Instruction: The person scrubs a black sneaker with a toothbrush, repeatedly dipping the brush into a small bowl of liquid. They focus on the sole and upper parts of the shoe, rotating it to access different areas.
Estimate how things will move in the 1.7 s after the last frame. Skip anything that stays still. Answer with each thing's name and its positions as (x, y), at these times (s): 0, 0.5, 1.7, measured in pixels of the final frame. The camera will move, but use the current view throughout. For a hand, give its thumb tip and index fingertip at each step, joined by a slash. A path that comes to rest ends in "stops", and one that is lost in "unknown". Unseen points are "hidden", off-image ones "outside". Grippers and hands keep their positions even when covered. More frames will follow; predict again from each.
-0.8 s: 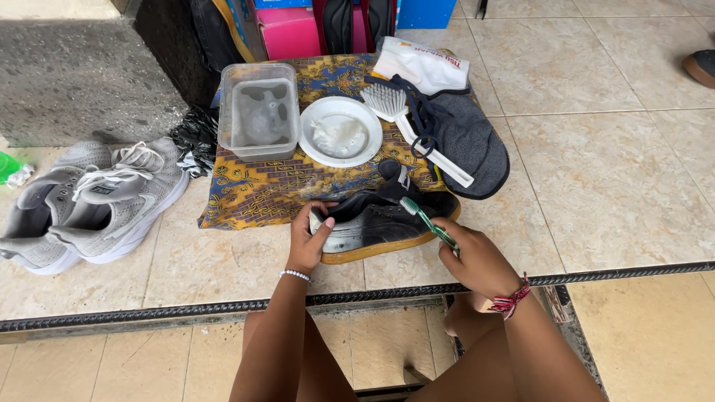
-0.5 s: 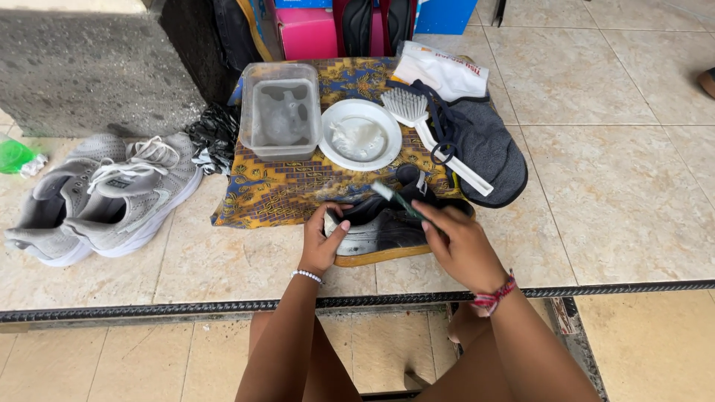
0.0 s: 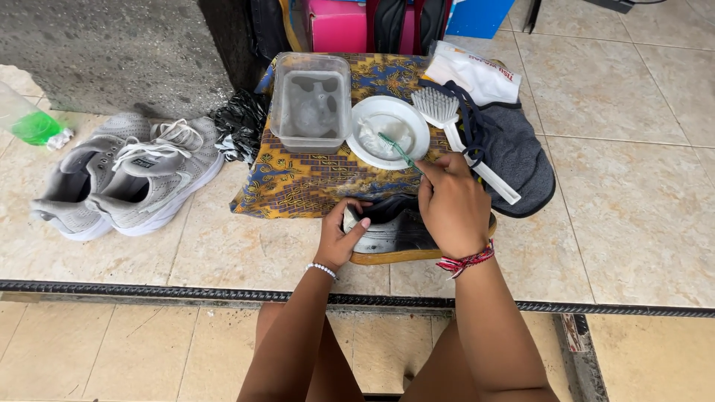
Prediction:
black sneaker with tan sole: (413, 229) (415, 230) (421, 241)
green toothbrush: (409, 160) (400, 168) (420, 181)
left hand: (370, 216)/(362, 212) (371, 217)/(363, 215) (374, 243)/(357, 225)
right hand: (428, 173)/(417, 162) (424, 183)/(411, 170) (437, 200)/(427, 180)

